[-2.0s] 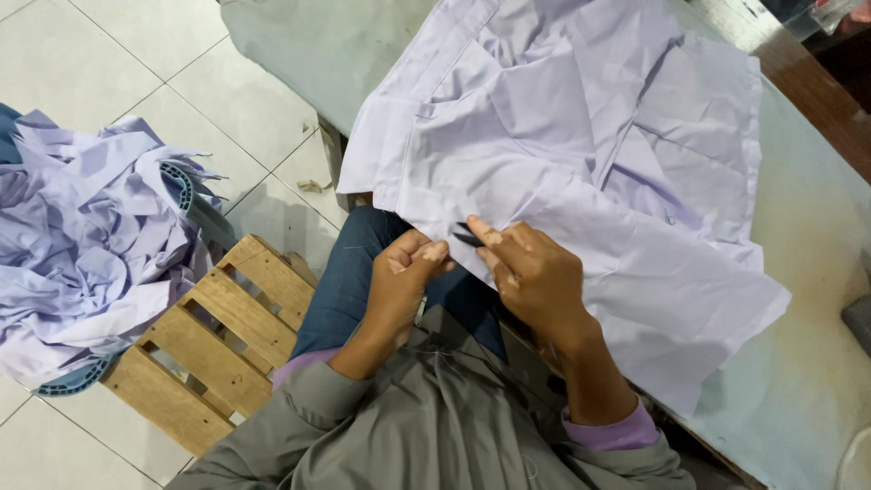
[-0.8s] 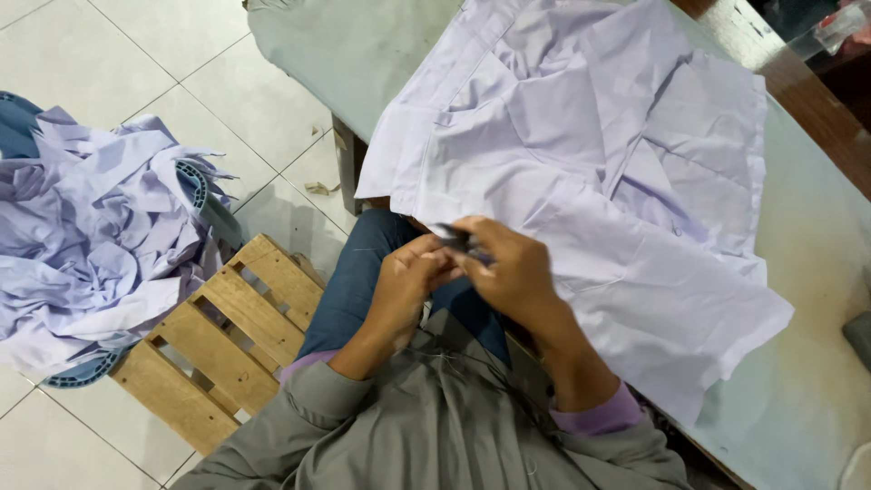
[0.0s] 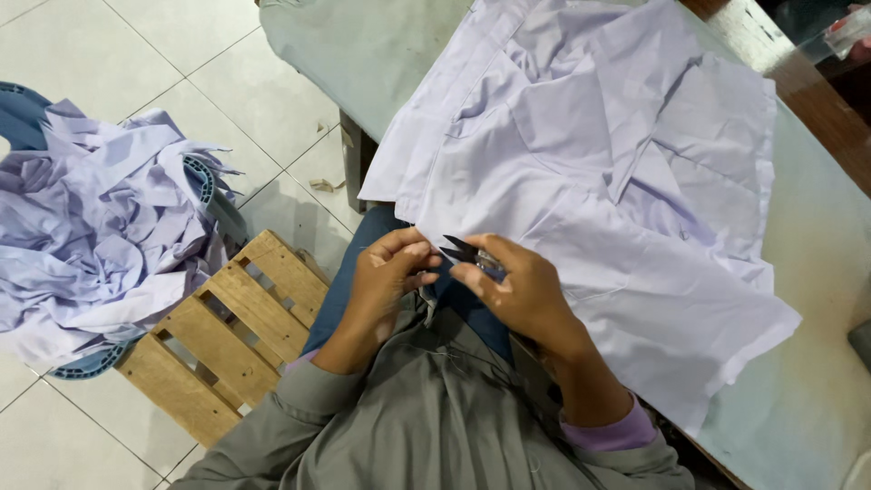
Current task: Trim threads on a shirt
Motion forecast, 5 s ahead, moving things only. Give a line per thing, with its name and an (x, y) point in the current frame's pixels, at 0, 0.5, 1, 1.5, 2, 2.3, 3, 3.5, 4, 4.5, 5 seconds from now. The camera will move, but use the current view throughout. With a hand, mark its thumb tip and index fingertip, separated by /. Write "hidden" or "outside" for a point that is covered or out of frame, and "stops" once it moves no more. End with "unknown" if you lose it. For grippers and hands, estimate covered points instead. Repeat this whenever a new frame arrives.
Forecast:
black thread snips: (474, 255) (465, 259) (456, 241) (412, 222) (555, 201) (578, 259) (542, 293) (512, 291) (555, 292) (732, 404) (856, 441)
left hand: (426, 245)/(430, 238) (418, 249)/(426, 236) (397, 244)/(405, 228) (405, 249)/(411, 234) (403, 246)/(387, 229) (462, 276)/(460, 276) (475, 271)/(469, 289) (483, 288)/(482, 283) (454, 295)/(454, 299) (388, 205)/(353, 163) (408, 225)/(426, 213)
right hand: (455, 270)/(461, 243) (478, 265)/(469, 251) (462, 248)/(456, 237) (432, 223)/(429, 224) (556, 212)/(558, 183) (576, 270)/(581, 244) (542, 305)/(546, 285) (523, 303)/(518, 288) (532, 291)/(550, 261) (707, 384)/(711, 393) (783, 431)/(826, 422)

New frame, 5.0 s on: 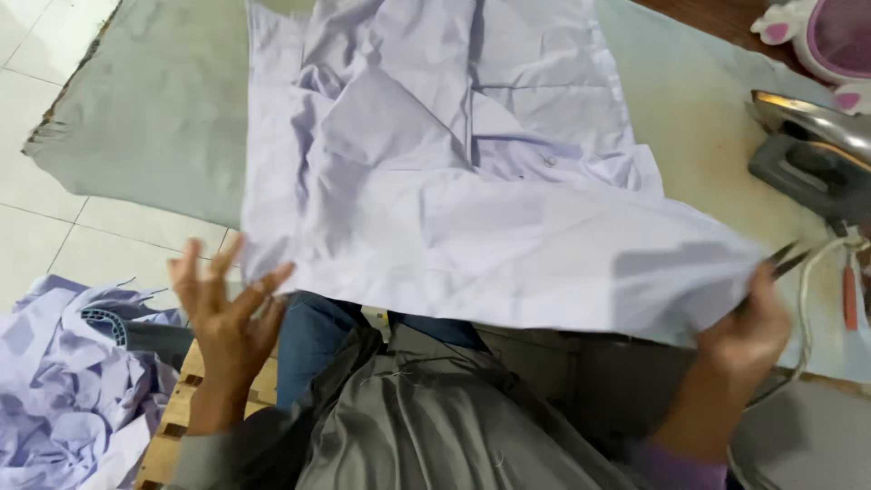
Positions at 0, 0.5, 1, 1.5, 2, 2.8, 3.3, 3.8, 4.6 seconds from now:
lavender button-up shirt: (456, 170) (456, 127) (440, 156) (450, 181) (450, 188) (448, 182) (444, 188) (446, 187) (442, 194)
black thread snips: (776, 269) (669, 235) (541, 194) (472, 338) (468, 352) (443, 319) (444, 326) (442, 325) (464, 333)
left hand: (282, 285)/(285, 269) (374, 308)/(369, 337) (396, 307)/(400, 301) (435, 333)/(441, 314) (418, 322)/(417, 306) (431, 327)/(425, 315) (430, 333)/(425, 325) (431, 331)/(429, 317) (425, 335)/(423, 345)

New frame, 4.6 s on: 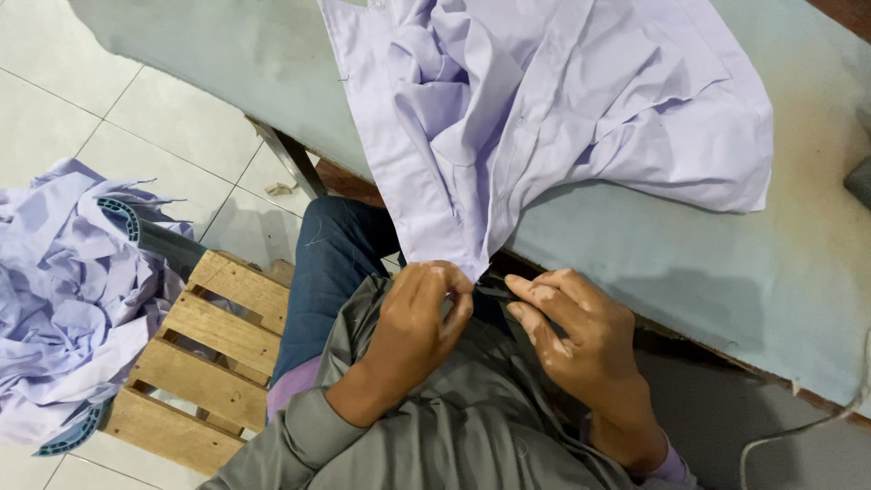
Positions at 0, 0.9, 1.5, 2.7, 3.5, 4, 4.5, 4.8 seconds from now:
lavender button-up shirt: (542, 102) (539, 106) (540, 104) (541, 118) (540, 123) (550, 108) (551, 134) (546, 134)
black thread snips: (506, 290) (487, 285) (545, 261) (517, 295) (515, 298) (568, 281) (539, 299) (540, 296)
left hand: (462, 285)/(459, 294) (475, 291)/(464, 269) (463, 279)/(462, 267) (472, 309)/(475, 283) (462, 311)/(467, 282) (519, 248)/(515, 217) (502, 311)/(504, 282) (491, 314)/(494, 281)
right hand: (511, 298)/(510, 282) (498, 288)/(490, 268) (511, 263)/(526, 238) (497, 295)/(511, 283) (498, 296)/(506, 288) (541, 282)/(559, 267) (523, 300)/(538, 287) (525, 295)/(535, 285)

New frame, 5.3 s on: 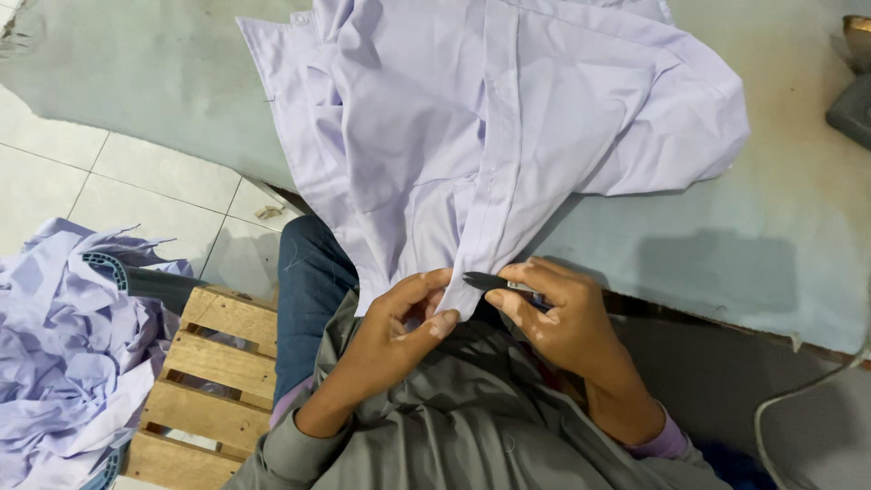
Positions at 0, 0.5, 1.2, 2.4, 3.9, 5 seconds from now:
lavender button-up shirt: (486, 122) (486, 126) (484, 116) (483, 146) (479, 144) (475, 137)
black thread snips: (501, 284) (502, 283) (551, 255) (508, 297) (528, 273) (537, 282)
left hand: (454, 317)/(455, 276) (453, 318)/(453, 275) (484, 249)/(487, 227) (452, 322)/(463, 287) (475, 308)/(476, 256) (464, 300)/(467, 259)
right hand: (490, 292)/(497, 277) (489, 290)/(496, 279) (529, 256)/(545, 243) (490, 303)/(502, 291) (511, 279)/(521, 265) (507, 288)/(491, 283)

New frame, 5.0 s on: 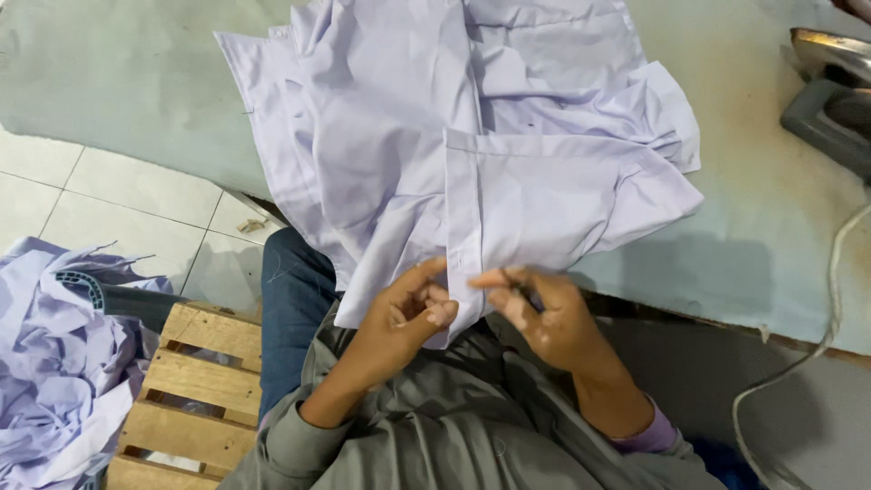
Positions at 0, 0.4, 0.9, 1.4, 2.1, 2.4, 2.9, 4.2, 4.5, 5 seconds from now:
lavender button-up shirt: (456, 150) (453, 147) (478, 141) outside (498, 109) (502, 110) (481, 103) (414, 114) (427, 116) (427, 116)
black thread snips: (520, 289) (497, 237) hidden hidden (765, 183) (695, 207) (565, 253) (750, 346) (646, 230) (771, 308)
left hand: (450, 309)/(452, 268) (473, 318)/(479, 288) (382, 284)/(411, 262) outside (361, 260)/(395, 241) (373, 269)/(392, 250) (326, 257)/(346, 244) (313, 183)/(307, 155) (444, 222)/(451, 186) (452, 230)/(455, 198)
right hand: (491, 295)/(475, 291) (477, 239)/(486, 178) (861, 252)/outside outside (741, 191)/(789, 172) (549, 249)/(557, 238) (564, 256)/(548, 246) (707, 319)/(709, 349) (634, 233)/(636, 219) (715, 282)/(732, 315)

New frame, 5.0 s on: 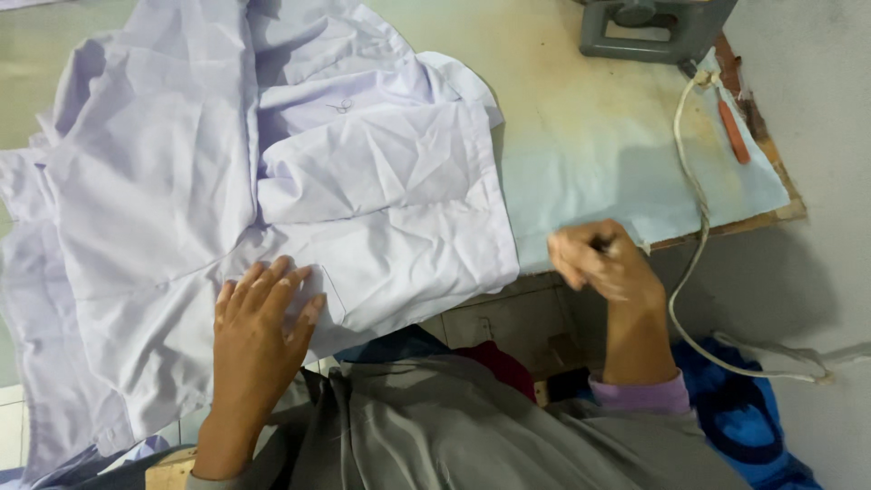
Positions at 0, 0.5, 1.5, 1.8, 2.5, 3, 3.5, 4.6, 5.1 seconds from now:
lavender button-up shirt: (255, 211) (255, 211) (255, 211) (255, 211) (255, 211) (255, 211) (241, 198) (255, 193) (221, 198)
black thread snips: (600, 245) (489, 201) (477, 192) (505, 211) (506, 202) (485, 161) (380, 75) (535, 66) (505, 54)
left hand: (318, 303)/(307, 273) (317, 303)/(306, 274) (446, 223)/(452, 201) (460, 216)/(462, 190) (410, 177)/(410, 184) (354, 183)/(332, 165) (360, 231)/(354, 225) (197, 268)/(173, 274) (37, 253)/(12, 273)
right hand: (551, 242)/(574, 265) (483, 206)/(478, 205) (480, 200)/(473, 191) (482, 226)/(483, 232) (488, 209)/(491, 177) (449, 169)/(455, 174) (365, 95)/(364, 92) (512, 93)/(510, 90) (477, 83)/(495, 102)

